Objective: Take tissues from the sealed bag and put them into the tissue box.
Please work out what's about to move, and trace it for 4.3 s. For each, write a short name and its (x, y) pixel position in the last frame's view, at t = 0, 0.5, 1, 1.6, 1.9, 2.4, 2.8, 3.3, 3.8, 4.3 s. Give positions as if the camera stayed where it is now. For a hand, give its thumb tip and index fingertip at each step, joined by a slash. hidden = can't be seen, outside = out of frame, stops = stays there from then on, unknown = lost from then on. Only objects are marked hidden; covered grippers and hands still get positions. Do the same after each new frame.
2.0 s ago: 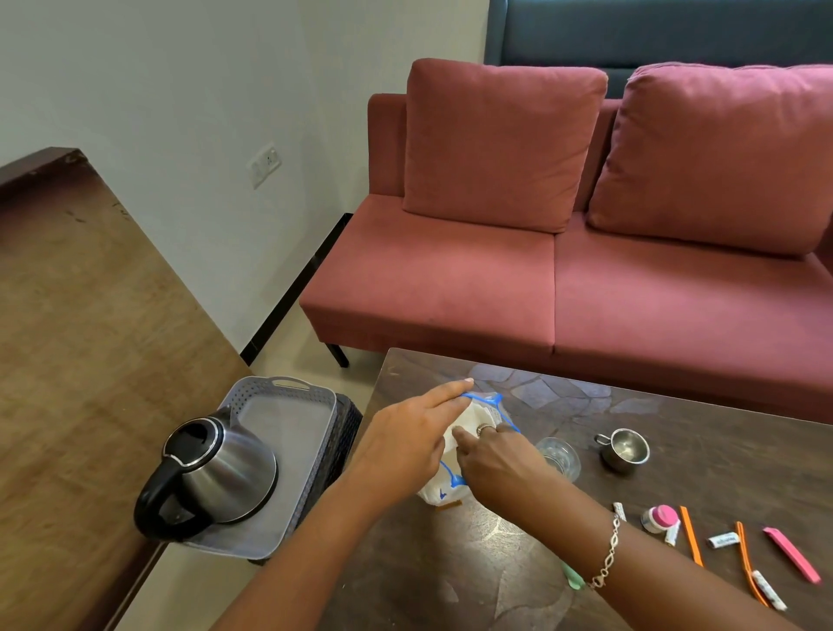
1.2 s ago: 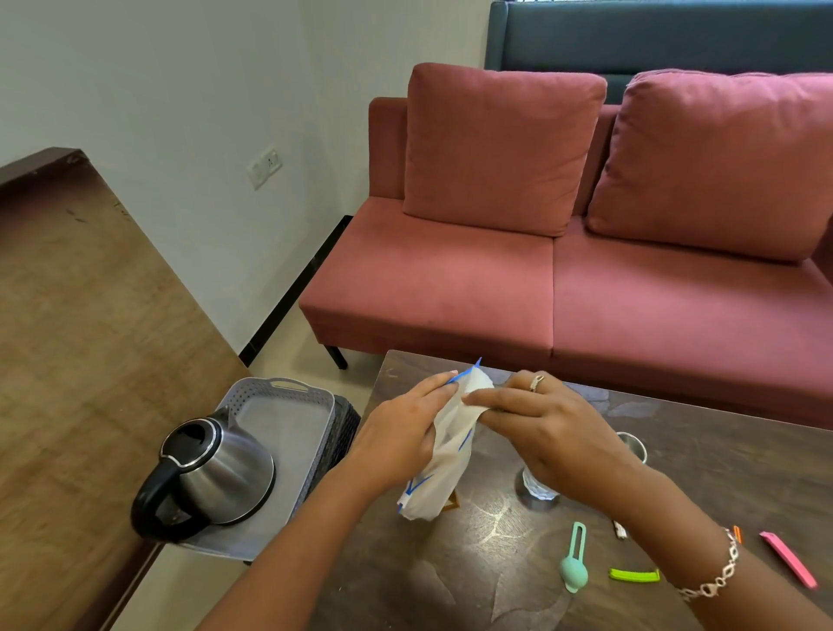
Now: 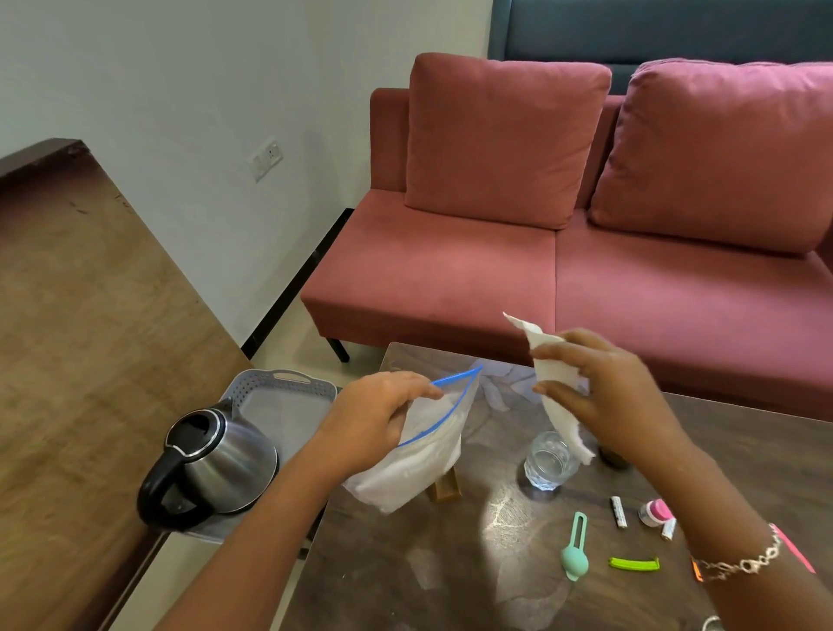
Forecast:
clear zip bag of tissues: (414, 449) (441, 486) (420, 594) (410, 572) (410, 563) (412, 585) (401, 593) stops
white tissue: (554, 384) (471, 425) (487, 491) (501, 459) (511, 458) (517, 457) (514, 451) (507, 446) (510, 442) (516, 440)
left hand: (407, 399)/(443, 391) (433, 472)/(438, 434) (398, 551)/(408, 563) (397, 521)/(403, 529) (393, 505)/(406, 511) (403, 505)/(412, 496) (426, 506)/(427, 485) (471, 467)/(479, 455) (451, 464)/(439, 447) (452, 453)/(458, 437)
right hand: (532, 396)/(528, 362) (488, 442)/(490, 436) (500, 467)/(500, 464) (527, 441)/(522, 409) (534, 446)/(528, 410) (546, 447)/(536, 433) (541, 438)/(533, 427) (527, 405)/(528, 395) (567, 407)/(573, 398) (582, 422)/(580, 403)

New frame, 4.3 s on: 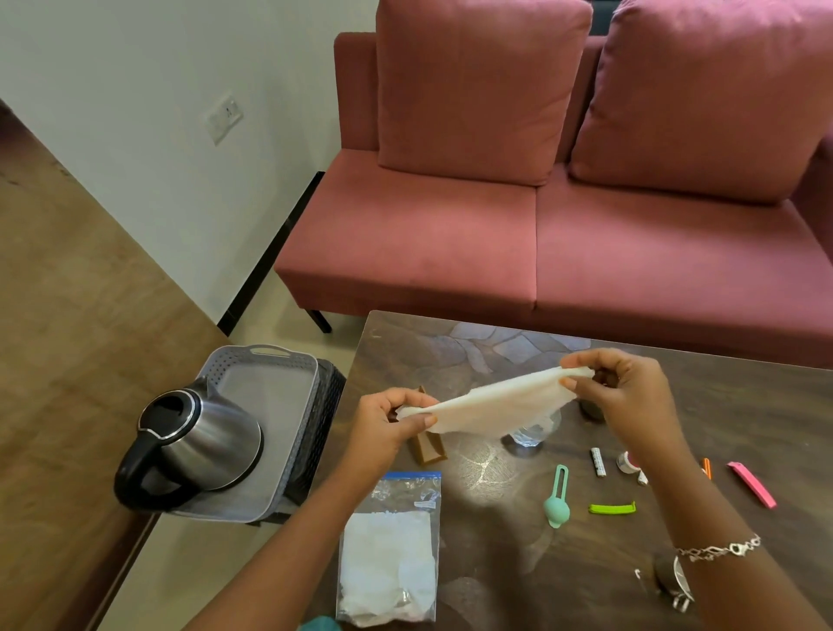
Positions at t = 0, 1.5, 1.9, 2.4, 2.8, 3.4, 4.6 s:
white tissue: (497, 403) (467, 408) (465, 397) (420, 407) (414, 413) (407, 394) (436, 375)
wooden tissue holder: (427, 442) (427, 442) (427, 442) (427, 442) (427, 442) (380, 378) (432, 375)
left hand: (433, 419)/(438, 404) (446, 384)/(457, 369) (388, 399)/(389, 377) (379, 402)/(380, 380) (375, 414)/(378, 383) (372, 429)/(375, 395) (397, 431)/(399, 401)
right hand: (563, 381)/(561, 362) (486, 399)/(484, 395) (474, 386)/(471, 389) (429, 394)/(427, 394) (420, 408)/(419, 405) (413, 416)/(425, 399) (462, 383)/(453, 363)

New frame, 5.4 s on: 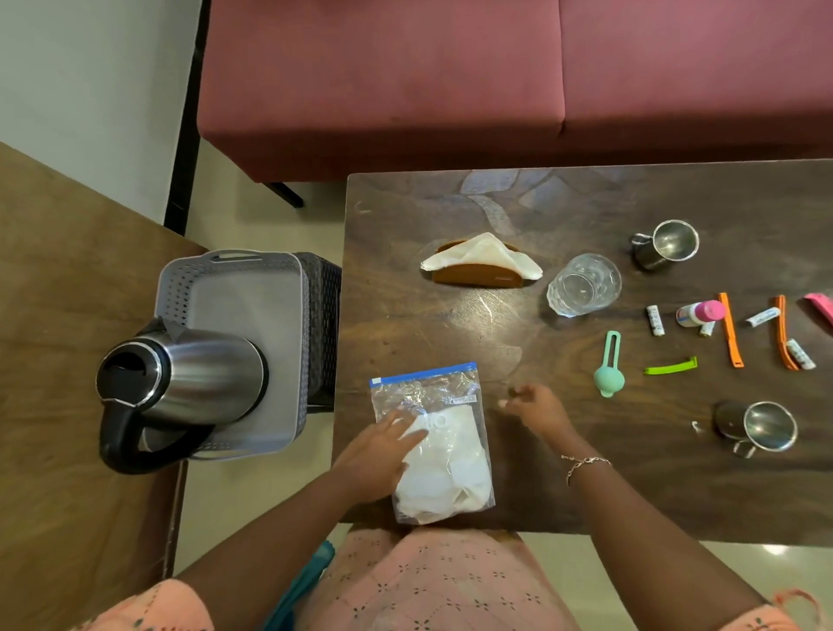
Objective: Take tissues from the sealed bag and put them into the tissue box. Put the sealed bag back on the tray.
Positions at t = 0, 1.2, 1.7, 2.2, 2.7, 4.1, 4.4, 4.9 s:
clear zip bag of tissues: (436, 445) (420, 365) (464, 320) (506, 326) (489, 367) (497, 386) (484, 351) (589, 328)
left hand: (406, 454)/(427, 416) (416, 452)/(394, 415) (464, 431)/(443, 377) (404, 306)/(411, 260) (496, 303)/(506, 319) (490, 317)/(513, 349) (400, 301)/(408, 334) (456, 254)/(448, 252)
right hand: (497, 405)/(509, 400) (486, 397)/(491, 403) (529, 411)/(540, 346) (584, 397)/(593, 333) (560, 342)/(516, 238) (647, 306)/(637, 304) (695, 271)/(706, 273) outside

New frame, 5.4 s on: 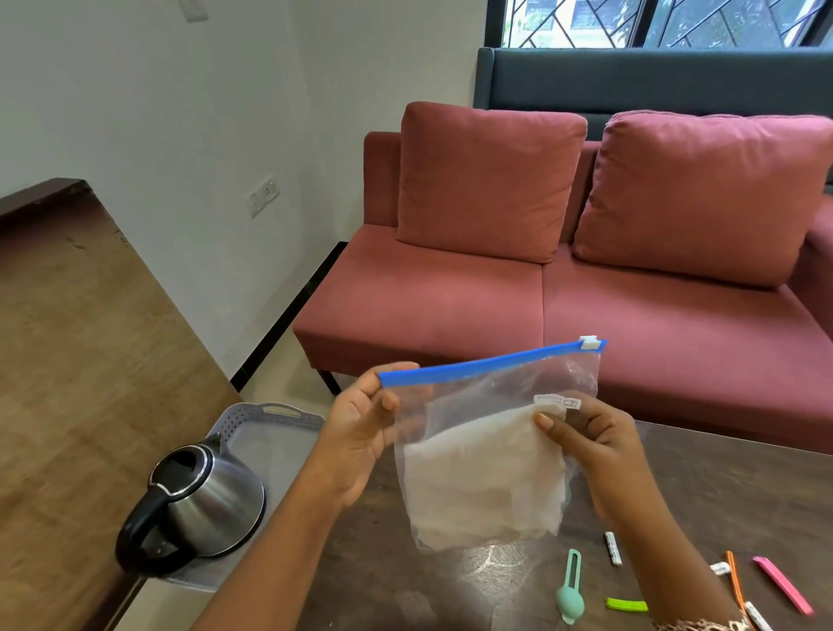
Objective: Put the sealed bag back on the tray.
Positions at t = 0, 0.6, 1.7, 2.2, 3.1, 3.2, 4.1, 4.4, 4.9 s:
clear zip bag of tissues: (485, 449) (480, 463) (484, 468) (467, 464) (444, 500) (435, 519) (392, 554) (339, 480) (278, 439)
left hand: (404, 399)/(420, 375) (429, 425)/(422, 395) (422, 431)/(417, 389) (416, 444)/(406, 400) (397, 471)/(384, 430) (391, 484)/(379, 441) (342, 515)/(333, 488) (280, 457)/(278, 430) (218, 410)/(223, 401)
right hand: (545, 425)/(530, 411) (546, 435)/(529, 402) (558, 446)/(525, 443) (542, 447)/(509, 433) (501, 474)/(484, 430) (490, 493)/(481, 439) (413, 536)/(420, 510) (351, 471)/(353, 457) (289, 424)/(283, 410)

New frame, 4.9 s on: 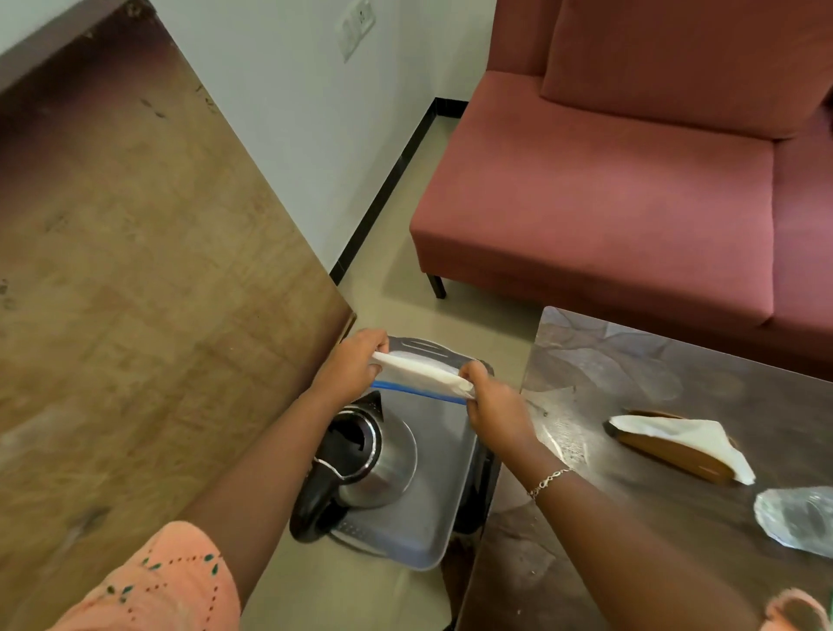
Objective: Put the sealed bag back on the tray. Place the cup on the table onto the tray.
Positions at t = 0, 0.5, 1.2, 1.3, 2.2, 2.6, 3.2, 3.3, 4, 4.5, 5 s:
clear zip bag of tissues: (422, 379) (399, 395) (384, 393) stops
small steel cup: outside outside outside outside outside outside outside outside outside (629, 382) (418, 333)
small steel cup: outside outside outside outside outside outside outside outside outside (760, 502) (506, 387)
left hand: (374, 365)/(383, 357) (350, 389)/(371, 368) (468, 413)/(437, 361) (510, 440)/(474, 385) outside outside outside outside outside (614, 421)/(626, 422) (392, 358)/(396, 359)
right hand: (470, 394)/(461, 374) (423, 413)/(414, 380) (504, 439)/(511, 387) (534, 460)/(549, 403) outside outside outside outside outside (746, 543)/(733, 543) (503, 419)/(495, 428)

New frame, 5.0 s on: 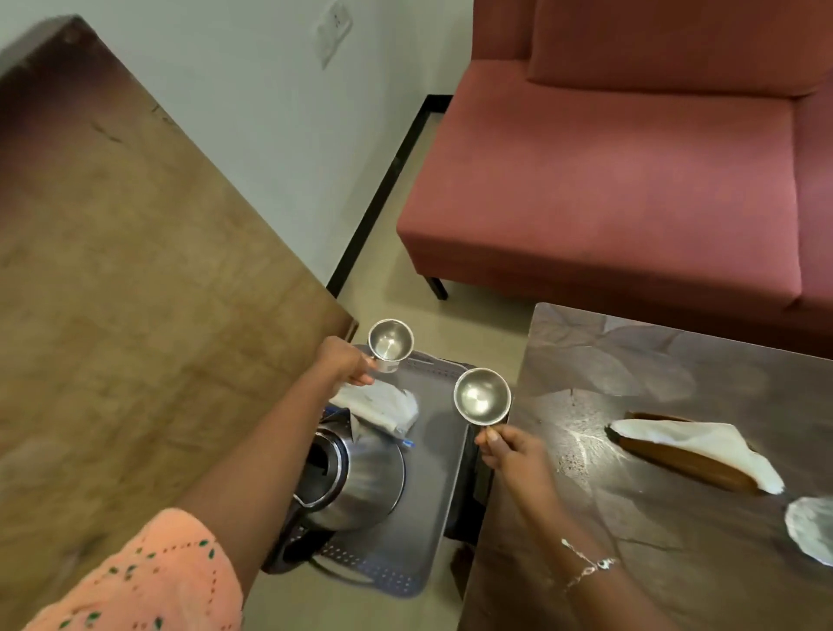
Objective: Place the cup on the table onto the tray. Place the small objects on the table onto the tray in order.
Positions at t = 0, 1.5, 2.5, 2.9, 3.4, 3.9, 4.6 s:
small steel cup: (391, 342) (366, 377) (361, 368) stops
small steel cup: (482, 397) (398, 377) stops
left hand: (364, 371)/(367, 372) (344, 392)/(342, 398) (385, 389)/(383, 395) (504, 426)/(478, 369) outside outside outside
right hand: (481, 432)/(469, 443) (404, 408)/(402, 414) (435, 429)/(430, 403) (518, 464)/(522, 410) outside outside outside

